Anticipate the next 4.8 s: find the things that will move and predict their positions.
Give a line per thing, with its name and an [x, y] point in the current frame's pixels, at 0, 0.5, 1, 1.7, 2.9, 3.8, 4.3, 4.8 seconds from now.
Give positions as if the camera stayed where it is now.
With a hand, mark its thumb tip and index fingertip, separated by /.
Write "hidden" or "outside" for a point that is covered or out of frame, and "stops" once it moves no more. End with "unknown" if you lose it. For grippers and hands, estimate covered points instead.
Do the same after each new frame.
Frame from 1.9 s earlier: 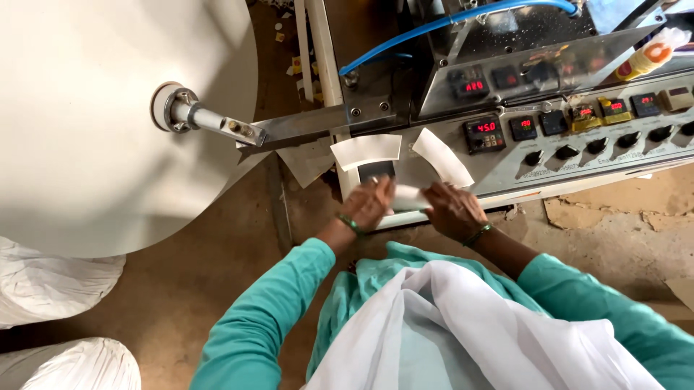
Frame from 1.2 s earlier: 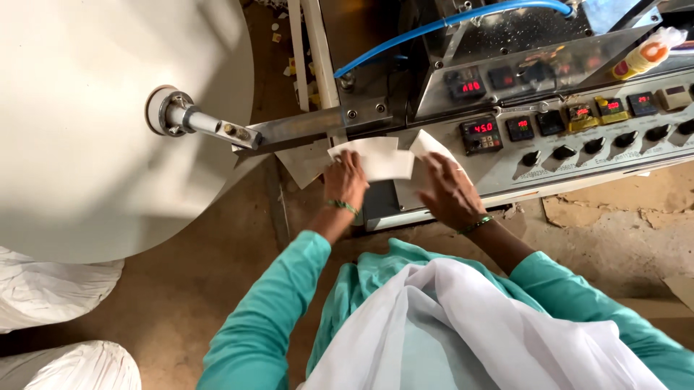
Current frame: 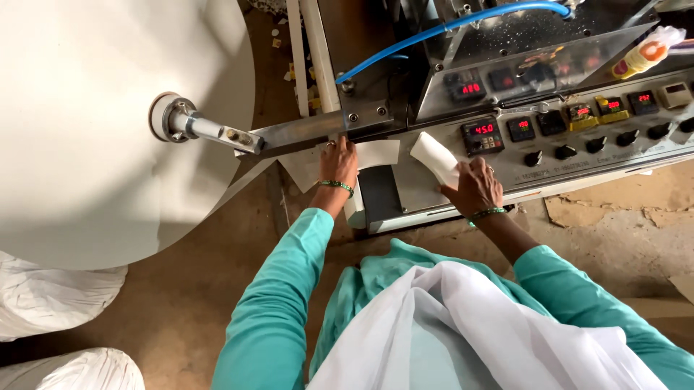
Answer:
stack of paper cup blanks: [438, 163] [438, 163] [438, 163] [438, 163] [438, 163] [438, 163] [459, 163] [432, 184]
curved white paper blank: [371, 153] [371, 153] [371, 153] [371, 153] [365, 154] [397, 202] hidden hidden
curved white paper blank: hidden [395, 207] [400, 192] hidden hidden hidden hidden hidden
curved white paper blank: hidden hidden hidden [383, 179] [430, 151] hidden hidden hidden
left hand: [354, 170]/[348, 144] [380, 220]/[372, 201] [379, 198]/[380, 179] [367, 198]/[351, 168] [364, 179]/[343, 146] [379, 209]/[380, 204] [426, 163]/[457, 135] [408, 206]/[412, 155]
right hand: [437, 191]/[458, 170] [410, 223]/[401, 190] [419, 205]/[413, 197] [405, 198]/[407, 161] [436, 184]/[451, 151] [417, 207]/[406, 190] [442, 186]/[459, 154] [419, 212]/[419, 172]

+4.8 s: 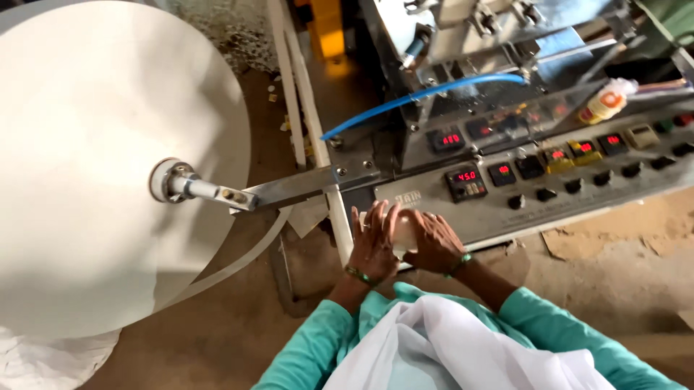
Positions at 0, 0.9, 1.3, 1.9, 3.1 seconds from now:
stack of paper cup blanks: [403, 233] [355, 218] [265, 223] [264, 228] [383, 232]
left hand: [395, 251]/[394, 203] [358, 245]/[336, 223] [288, 237]/[264, 231] [263, 246]/[236, 232] [369, 251]/[368, 211]
right hand: [406, 255]/[404, 217] [371, 231]/[375, 179] [313, 281]/[314, 241] [312, 308]/[297, 272] [389, 246]/[402, 221]

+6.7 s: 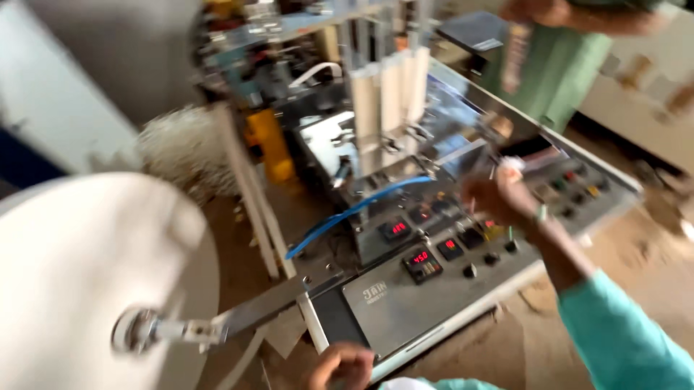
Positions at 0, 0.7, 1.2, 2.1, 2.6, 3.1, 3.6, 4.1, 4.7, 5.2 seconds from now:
left hand: [357, 364]/[364, 359] outside outside outside outside outside outside outside outside outside
right hand: [472, 207]/[471, 203] outside outside outside outside outside outside outside outside outside

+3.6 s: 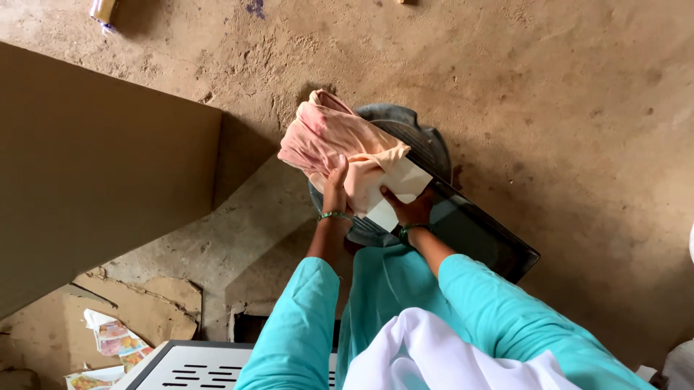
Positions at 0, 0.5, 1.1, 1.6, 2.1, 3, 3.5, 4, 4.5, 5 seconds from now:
stack of paper cup blanks: [399, 190] [403, 192] [435, 236] [395, 378] outside outside outside outside outside outside
pink cloth: [340, 148] [341, 145] [355, 155] [325, 197] [325, 197] hidden hidden hidden hidden hidden
left hand: [342, 158]/[361, 159] [343, 154]/[363, 154] [357, 193]/[355, 191] [381, 314]/[377, 266] [354, 301]/[307, 315] outside outside outside outside outside
right hand: [382, 190]/[416, 183] [384, 192]/[428, 182] [437, 232]/[469, 219] [428, 310]/[392, 260] [380, 244]/[355, 226] outside outside outside outside outside

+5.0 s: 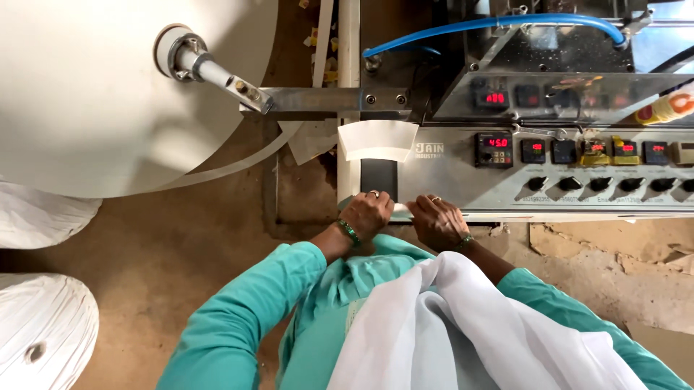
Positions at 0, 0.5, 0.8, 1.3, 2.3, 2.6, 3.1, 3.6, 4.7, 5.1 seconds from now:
stack of curved white paper blanks: [400, 208] [442, 164] [445, 162] [451, 159] stops
curved white paper blank: hidden hidden hidden hidden hidden [383, 146] [401, 204] [448, 156] hidden hidden
curved white paper blank: hidden hidden hidden hidden hidden hidden hidden hidden [401, 200] [451, 153]
left hand: [381, 212]/[381, 208] [358, 143]/[358, 123] [360, 147]/[360, 125] [383, 205]/[384, 193] [363, 134]/[360, 117] [364, 156]/[362, 133] [381, 208]/[378, 206] [362, 139]/[363, 118] [382, 200]/[379, 200] [362, 136]/[366, 114]
right hand: [417, 218]/[411, 203] [437, 192]/[460, 179] [404, 160]/[415, 125] [411, 223]/[407, 191] [404, 161]/[416, 123] [398, 169]/[393, 130] [415, 219]/[408, 196] [446, 188]/[466, 171] [417, 211]/[412, 196] [450, 188]/[467, 170]

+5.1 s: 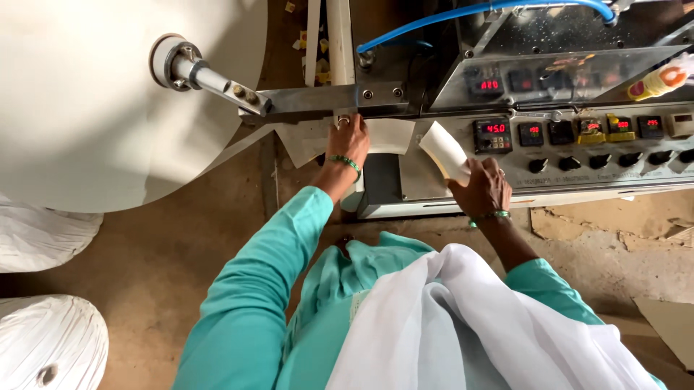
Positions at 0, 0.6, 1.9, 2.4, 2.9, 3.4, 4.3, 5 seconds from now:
stack of curved white paper blanks: [445, 156] [445, 156] [445, 156] [445, 156] [445, 156] [445, 156] [472, 192] [426, 201]
curved white paper blank: hidden hidden hidden hidden [390, 190] [415, 197] hidden hidden
left hand: [356, 140]/[359, 118] [363, 160]/[354, 134] [368, 167]/[380, 138] [359, 145]/[358, 122] [372, 203]/[370, 175] [396, 193]/[393, 192] [438, 210]/[465, 162] [401, 215]/[409, 184]
right hand: [447, 186]/[463, 166] [410, 185]/[412, 153] [434, 201]/[443, 181] [441, 182]/[464, 153] [405, 209]/[401, 171] [428, 208]/[424, 194] [462, 218]/[478, 178] [434, 215]/[429, 184]

